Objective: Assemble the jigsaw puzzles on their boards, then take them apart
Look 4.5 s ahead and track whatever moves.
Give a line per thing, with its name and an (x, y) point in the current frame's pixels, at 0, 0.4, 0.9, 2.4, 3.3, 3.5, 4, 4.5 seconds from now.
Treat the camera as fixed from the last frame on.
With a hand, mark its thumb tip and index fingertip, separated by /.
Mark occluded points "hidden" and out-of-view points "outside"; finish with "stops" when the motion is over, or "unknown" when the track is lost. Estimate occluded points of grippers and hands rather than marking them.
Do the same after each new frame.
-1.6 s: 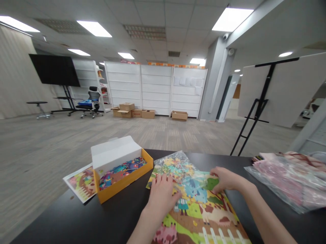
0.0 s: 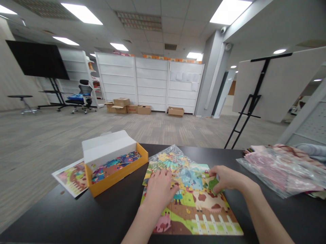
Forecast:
clear plastic bag of puzzle pieces: (169, 159) (170, 159) (170, 160) (171, 164) (171, 164) (172, 166) (171, 167) (166, 164)
green tree puzzle piece: (213, 183) (213, 183) (207, 178) hidden hidden hidden hidden hidden
left hand: (176, 185)/(172, 179) (176, 185)/(172, 178) (176, 185)/(173, 178) (177, 188)/(178, 179) (168, 186)/(167, 178) (175, 192)/(174, 183) (166, 182)/(166, 186) (157, 176)/(157, 180)
right hand: (215, 193)/(211, 180) (216, 193)/(214, 179) (204, 174)/(199, 172) (205, 166)/(202, 167) (196, 178)/(197, 170) (200, 176)/(199, 170) (203, 174)/(200, 169) (202, 168)/(202, 165)

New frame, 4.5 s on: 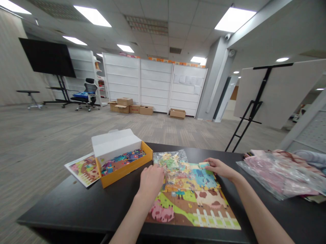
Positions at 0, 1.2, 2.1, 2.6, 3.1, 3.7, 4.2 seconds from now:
pale blue corner puzzle piece: (204, 165) (207, 161) (207, 172) (211, 175) (207, 159) hidden hidden
left hand: (161, 172)/(161, 176) (171, 176)/(171, 177) (178, 181)/(174, 174) (178, 171)/(176, 172) (175, 169)/(178, 164) (179, 173)/(182, 164) (181, 183)/(182, 170)
right hand: (204, 168)/(203, 165) (205, 165)/(206, 165) (210, 177)/(210, 172) (213, 182)/(210, 171) (212, 158)/(211, 158) (188, 165)/(185, 158) (203, 154)/(200, 156)

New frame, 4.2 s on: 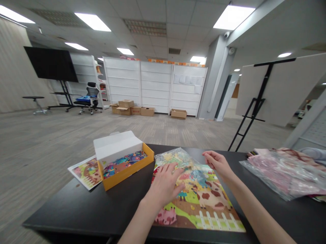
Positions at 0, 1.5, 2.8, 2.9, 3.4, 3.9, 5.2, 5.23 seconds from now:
left hand: (183, 185)/(183, 172) (170, 175)/(169, 173) (176, 179)/(179, 171) (175, 178)/(178, 174) (177, 181)/(177, 184) (178, 181)/(177, 183) (174, 170)/(175, 174) (174, 170)/(175, 174)
right hand: (205, 154)/(202, 156) (200, 175)/(202, 166) (202, 175)/(205, 175) (207, 186)/(206, 177) (210, 198)/(205, 183) (204, 173)/(203, 174) (189, 187)/(185, 186) (189, 186)/(185, 183)

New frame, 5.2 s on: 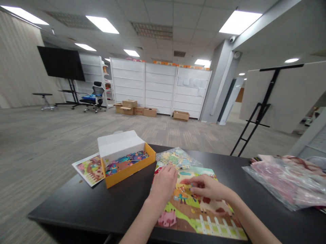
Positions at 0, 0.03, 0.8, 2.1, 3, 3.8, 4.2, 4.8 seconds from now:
yellow patterned puzzle piece: hidden hidden (191, 196) (191, 196) (194, 195) (188, 172) (185, 168) hidden
left hand: (176, 172)/(177, 176) (176, 171)/(177, 176) (176, 174)/(178, 175) (176, 181)/(179, 166) (180, 185)/(180, 166) (183, 190)/(181, 165) (183, 191)/(182, 165) (170, 183)/(178, 164)
right hand: (190, 190)/(186, 189) (191, 189)/(186, 185) (193, 175)/(197, 173) (193, 172)/(191, 170) (200, 203)/(197, 187) (191, 166)/(191, 166) (190, 168)/(189, 161) (184, 196)/(187, 190)

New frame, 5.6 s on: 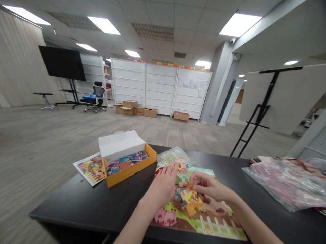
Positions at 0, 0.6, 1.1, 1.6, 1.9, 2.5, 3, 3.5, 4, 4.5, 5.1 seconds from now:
orange and yellow puzzle piece: (192, 201) (185, 167) hidden hidden hidden hidden hidden hidden hidden hidden hidden
cow patch puzzle piece: hidden hidden hidden (193, 186) (195, 184) (191, 196) (190, 175) (185, 167) hidden hidden hidden
green and brown puzzle section: hidden hidden hidden hidden hidden hidden hidden hidden (176, 190) (175, 190) (183, 193)
left hand: (170, 184)/(178, 164) (174, 185)/(181, 165) (171, 182)/(178, 162) (173, 181)/(179, 162) (173, 186)/(180, 165) (172, 187)/(179, 165) (172, 188)/(180, 164) (173, 189)/(181, 166) (166, 181)/(178, 161) (174, 203)/(170, 184) (180, 222)/(177, 191)
right hand: (192, 188)/(192, 187) (190, 168)/(188, 165) (184, 187)/(182, 188) (189, 193)/(186, 186) (193, 194)/(188, 184) (194, 193)/(194, 191) (193, 166)/(188, 170) (190, 172)/(185, 164) (187, 186)/(184, 188) (182, 201)/(175, 185) (184, 203)/(181, 189)

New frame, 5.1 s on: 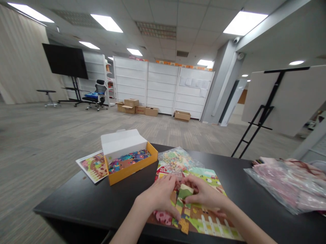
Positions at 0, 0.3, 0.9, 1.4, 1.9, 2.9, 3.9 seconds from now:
clear plastic bag of puzzle pieces: (177, 160) (177, 160) (177, 160) (177, 160) (177, 161) (178, 160) (187, 174)
green and brown puzzle section: (184, 192) (190, 196) (189, 198) (188, 182) hidden hidden hidden
left hand: (182, 221)/(178, 190) (183, 226)/(183, 196) (182, 213)/(187, 197) (190, 194)/(191, 178) (186, 184)/(185, 186) (177, 183)/(186, 175) (214, 195)/(217, 195)
right hand: (186, 202)/(183, 188) (192, 186)/(196, 187) (191, 184)/(195, 186) (194, 183)/(193, 181) (201, 171)/(201, 173) (197, 169)/(198, 174) (200, 172)/(210, 182)

